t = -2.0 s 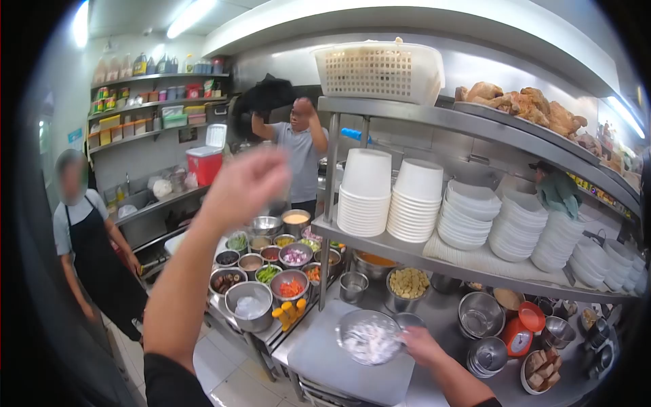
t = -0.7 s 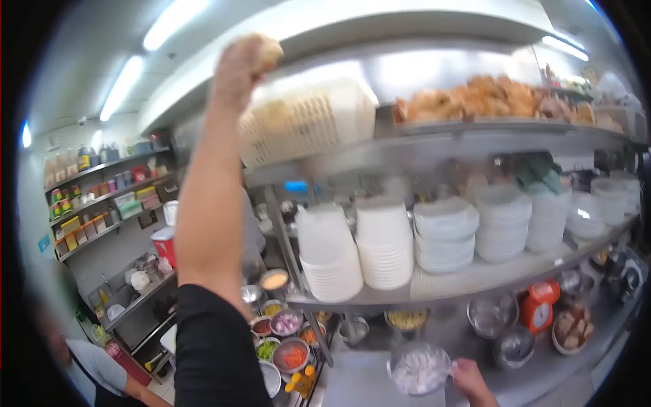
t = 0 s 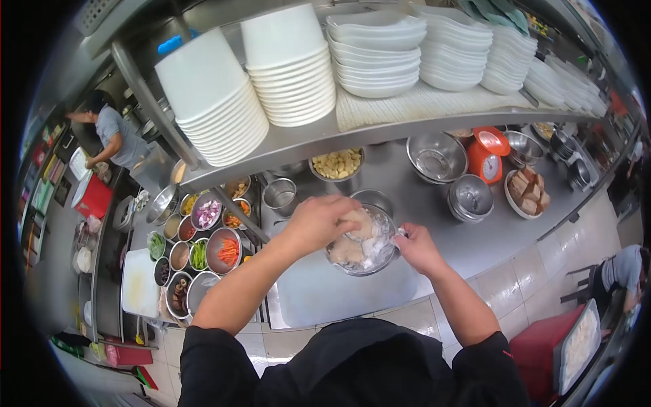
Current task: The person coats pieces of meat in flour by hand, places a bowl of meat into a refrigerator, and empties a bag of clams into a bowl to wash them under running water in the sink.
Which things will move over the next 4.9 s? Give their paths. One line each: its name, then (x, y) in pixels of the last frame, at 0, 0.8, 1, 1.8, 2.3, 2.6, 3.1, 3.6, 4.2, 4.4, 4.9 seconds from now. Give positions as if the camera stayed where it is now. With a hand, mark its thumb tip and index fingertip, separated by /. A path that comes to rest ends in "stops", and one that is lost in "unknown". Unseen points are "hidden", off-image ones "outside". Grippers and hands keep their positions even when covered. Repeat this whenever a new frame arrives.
steel bowl of floured meat: (363, 242) (421, 239) (474, 215) (551, 171) hidden hidden hidden hidden hidden hidden hidden
handful of beige food pieces: (353, 234) (414, 238) (470, 214) (549, 171) hidden hidden hidden hidden hidden hidden hidden
crumpled floury plastic bag: hidden hidden hidden (554, 187) (559, 180) (355, 213) (165, 231) (111, 233) (106, 232) (102, 234) (81, 276)
right hand: (392, 238)/(391, 240) (459, 242)/(456, 243) unknown

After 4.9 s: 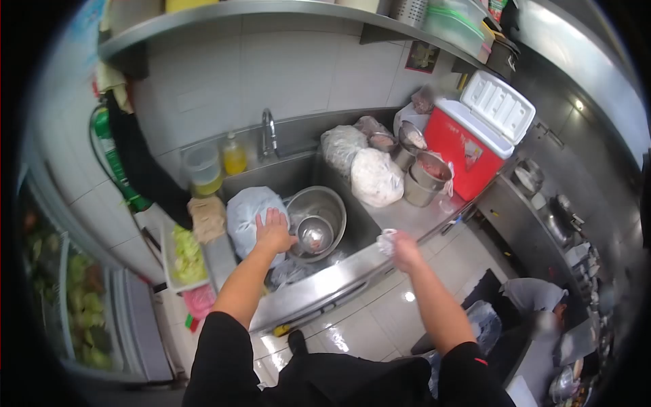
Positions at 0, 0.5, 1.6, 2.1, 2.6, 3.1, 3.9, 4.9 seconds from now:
crumpled floury plastic bag: (388, 242) (340, 205) hidden hidden hidden hidden hidden hidden
small steel bowl of minced meat: (381, 141) (381, 141) (381, 141) (382, 138) (305, 175) (167, 237) (138, 389) hidden
left hand: (294, 236)/(281, 211) (264, 171)/(259, 164) (271, 161)/(277, 166) (267, 211)/(262, 212) (100, 306)/(95, 306) unknown
right hand: (391, 231)/(383, 230) (325, 177)/(322, 178) (298, 154)/(296, 160) (381, 138)/(387, 143) (319, 185)/(325, 180) (186, 255)/(185, 239) (149, 389)/(139, 375) unknown

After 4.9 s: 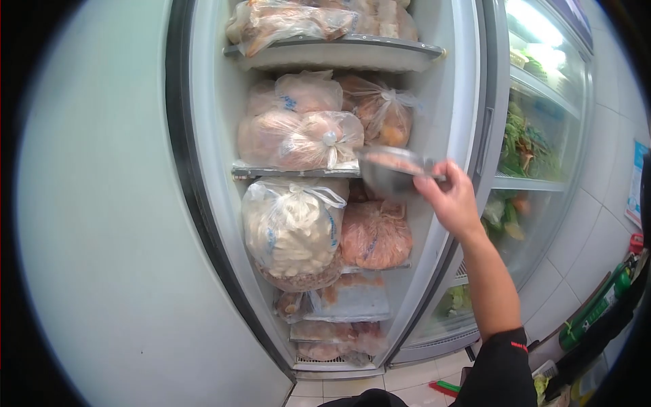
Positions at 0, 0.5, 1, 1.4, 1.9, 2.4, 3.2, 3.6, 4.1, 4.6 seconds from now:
grey refrigerator door: (117, 224) (117, 224) (217, 337) (306, 388) outside hidden hidden hidden hidden hidden

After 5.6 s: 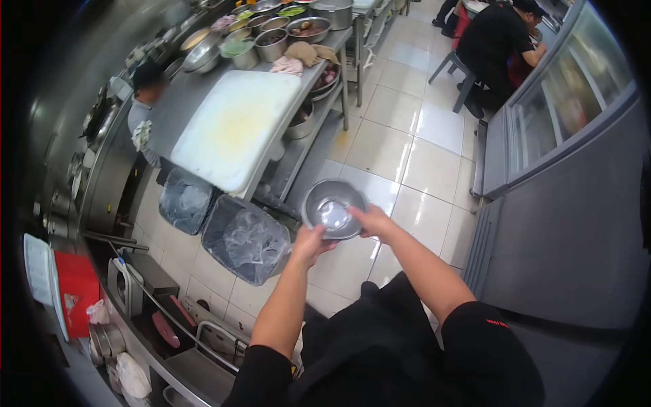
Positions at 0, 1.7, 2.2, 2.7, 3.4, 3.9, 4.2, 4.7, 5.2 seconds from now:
small empty steel bowl: (335, 209) (226, 111) hidden hidden hidden hidden hidden hidden hidden
large steel mixing bowl: hidden hidden hidden (166, 388) (171, 404) outside outside outside outside
round steel colander: (189, 399) (189, 399) (189, 399) (189, 399) outside outside stops
left hand: (326, 227)/(326, 221) (270, 388)/(272, 390) outside outside (237, 406)/outside outside outside outside outside
right hand: (349, 210)/(359, 210) (229, 99)/(234, 105) (114, 275)/(116, 269) (170, 385)/(172, 382) (175, 401)/(175, 399) outside unknown

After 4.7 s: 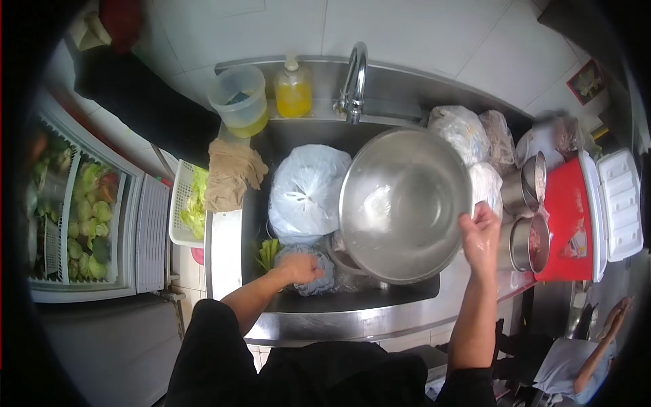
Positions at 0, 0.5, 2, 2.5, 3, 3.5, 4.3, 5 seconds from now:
large steel mixing bowl: (405, 205) (342, 191) (343, 148) (362, 179) (373, 179) (341, 220) (349, 186) (333, 196)
left hand: (325, 276)/(310, 268) (301, 223)/(296, 210) (317, 172)/(322, 129) (318, 187)/(306, 149) (332, 197)/(336, 156) (301, 242)/(297, 220) (321, 174)/(333, 148) (287, 197)/(285, 182)
right hand: (465, 216)/(469, 222) (368, 249)/(373, 261) (357, 204)/(364, 199) (350, 178)/(360, 155) (351, 146)/(367, 137) (348, 195)/(357, 169) (313, 232)/(312, 224) (390, 196)/(397, 190)

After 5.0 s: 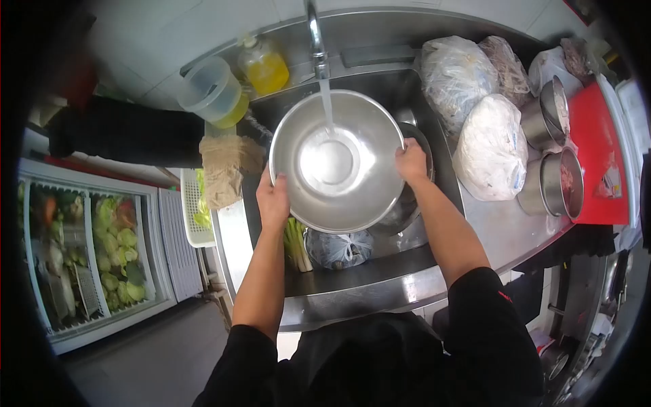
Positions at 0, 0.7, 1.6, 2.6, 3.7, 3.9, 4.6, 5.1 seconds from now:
large steel mixing bowl: (337, 161) (358, 175) (370, 174) (367, 173) (372, 193) (370, 193) (348, 198) (372, 200)
knotted clear bag of clams: (339, 247) (334, 245) (336, 240) (300, 237) (377, 207) (377, 207) (341, 195) (367, 197)
left hand: (281, 176)/(277, 161) (348, 248)/(348, 244) (336, 246)/(338, 244) (285, 244)/(288, 231) (330, 218)/(321, 217) (322, 209)/(314, 211) (286, 183)/(278, 194) (317, 190)/(312, 201)
right hand: (398, 148)/(404, 141) (405, 140)/(411, 132) (319, 277)/(317, 272) (383, 121)/(390, 117) (400, 148)/(409, 143) (400, 150)/(410, 147) (388, 155)/(399, 149) (407, 160)/(416, 159)

